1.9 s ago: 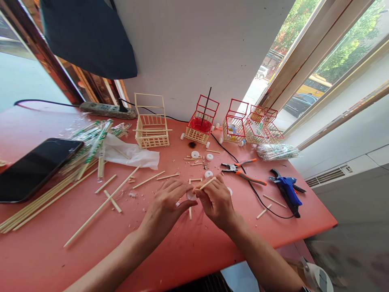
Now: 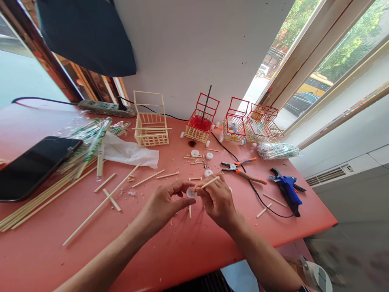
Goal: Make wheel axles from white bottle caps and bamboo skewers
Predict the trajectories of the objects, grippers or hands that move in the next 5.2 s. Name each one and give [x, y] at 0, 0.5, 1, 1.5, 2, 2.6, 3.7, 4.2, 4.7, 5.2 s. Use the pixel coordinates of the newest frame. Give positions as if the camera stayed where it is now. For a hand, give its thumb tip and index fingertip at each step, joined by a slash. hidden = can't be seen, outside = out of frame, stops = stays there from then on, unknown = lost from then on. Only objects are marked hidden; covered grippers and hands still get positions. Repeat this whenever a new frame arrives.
left hand: [193, 197]/[197, 189] [195, 198]/[198, 181] [197, 197]/[200, 186] [196, 194]/[198, 181] [195, 190]/[198, 188] [194, 191]/[198, 189] [192, 188]/[197, 189] stops

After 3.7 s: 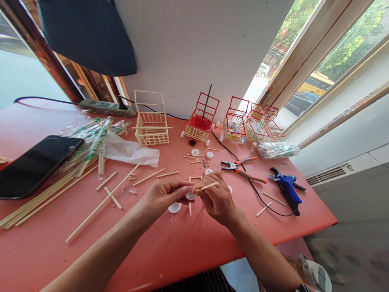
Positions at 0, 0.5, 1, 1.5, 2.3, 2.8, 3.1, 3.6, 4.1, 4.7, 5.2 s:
short bamboo skewer: [206, 187] [207, 187] [206, 188] [206, 187] [197, 193] [197, 195] [196, 195] [196, 178] [206, 176] [219, 167] [249, 156]
white bottle cap: [191, 194] [190, 193] [191, 194] [191, 194] [194, 172] [192, 170] [192, 166] [201, 163] [219, 165] [236, 152] [269, 138]
white bottle cap: [174, 208] [174, 208] [174, 208] [174, 208] [174, 208] [174, 208] [174, 208] [174, 208] [174, 208] [175, 203] [180, 184]
left hand: [193, 187]/[197, 188] [192, 184]/[198, 191] [194, 187]/[197, 187] [194, 186]/[197, 189] [197, 195]/[203, 209] [198, 193]/[200, 208] [202, 196]/[198, 210] [196, 188]/[190, 199] [191, 184]/[195, 184] [170, 210]/[176, 203] [176, 188]/[178, 188]
right hand: [197, 190]/[195, 195] [197, 190]/[195, 195] [197, 191]/[195, 197] [197, 189]/[194, 195] [196, 186]/[188, 179] [193, 187]/[186, 178] [196, 186]/[187, 178] [195, 185]/[190, 184] [206, 177]/[202, 182] [217, 169]/[212, 174] [247, 156]/[242, 159]

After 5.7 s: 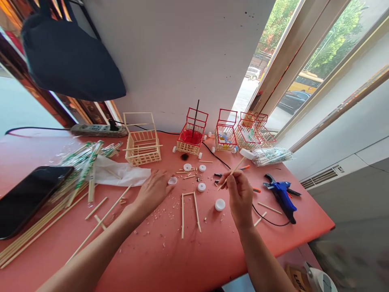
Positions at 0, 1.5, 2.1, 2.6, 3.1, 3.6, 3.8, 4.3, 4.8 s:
short bamboo skewer: [230, 174] [237, 173] [232, 178] [210, 194] [207, 193] [207, 193] [205, 194] [204, 193] [206, 188]
white bottle cap: [247, 154] [254, 153] [251, 158] [218, 181] [213, 179] [215, 176] [212, 177] [213, 170] [213, 164]
white bottle cap: [219, 204] [223, 202] [197, 187] [189, 189] [187, 190] [185, 188] [184, 188] [183, 190] [182, 192]
left hand: [172, 183]/[175, 178] [217, 205]/[224, 201] [190, 188]/[197, 187] [186, 189]/[193, 185] [187, 191]/[191, 187] [186, 191]/[186, 183] [187, 191]/[186, 182] [188, 193]/[185, 184] [187, 195]/[186, 187]
right hand: [229, 175]/[225, 177] [236, 174]/[231, 176] [231, 178]/[227, 183] [208, 197]/[204, 204] [205, 198]/[200, 204] [205, 196]/[204, 205] [203, 198]/[201, 206] [202, 196]/[199, 203] [203, 189]/[201, 197]

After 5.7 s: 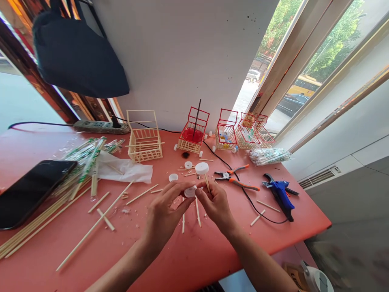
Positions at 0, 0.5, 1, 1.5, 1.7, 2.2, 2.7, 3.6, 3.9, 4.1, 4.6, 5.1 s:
short bamboo skewer: [208, 186] [210, 186] [209, 187] [204, 190] [203, 191] [206, 189] [205, 189] [207, 189] [206, 187] [213, 185] [221, 183] [225, 182]
white bottle cap: [202, 168] [205, 169] [204, 170] [195, 178] [193, 180] [198, 176] [197, 177] [199, 176] [198, 174] [208, 169] [217, 166] [221, 166]
white bottle cap: [190, 191] [193, 189] [192, 190] [188, 192] [187, 193] [191, 190] [190, 191] [191, 192] [191, 193] [170, 176] [162, 185] [163, 186]
left hand: [193, 193]/[195, 187] [194, 191]/[195, 190] [194, 190]/[196, 190] [193, 190]/[191, 192] [194, 190]/[190, 194] [195, 191]/[194, 188] [193, 191]/[192, 191] [194, 193]/[195, 191] [194, 196]/[195, 186] [174, 180]/[173, 174] [166, 183]/[164, 180] unknown
right hand: [195, 188]/[196, 192] [198, 187]/[199, 191] [196, 189]/[199, 193] [191, 194]/[195, 196] [190, 196]/[194, 198] [195, 191]/[197, 194] [194, 193]/[198, 196] [195, 191]/[198, 195] [195, 189]/[198, 196] [203, 184]/[201, 187] [212, 180]/[209, 186] [217, 176]/[210, 179]

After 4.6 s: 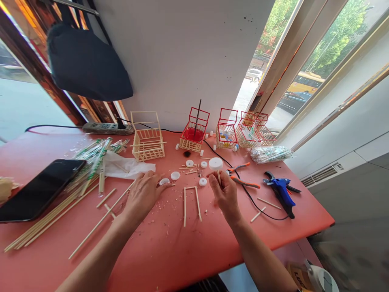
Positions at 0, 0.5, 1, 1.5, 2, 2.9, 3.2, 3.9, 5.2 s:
short bamboo skewer: [219, 179] [224, 178] [224, 177] [214, 178] [212, 181] [211, 181] [210, 180] [208, 181] [207, 182]
white bottle cap: [216, 163] [220, 163] [220, 161] [209, 164] [206, 166] [205, 168] [204, 167] [201, 168] [198, 171]
white bottle cap: [190, 163] [191, 164] [193, 166] [198, 184] [197, 186] [196, 185] [192, 182] stops
right hand: [210, 176]/[209, 182] [216, 172]/[209, 175] [216, 171]/[210, 171] [201, 181]/[199, 173] [197, 184]/[196, 176] [197, 184]/[195, 179] [197, 183]/[196, 185] stops

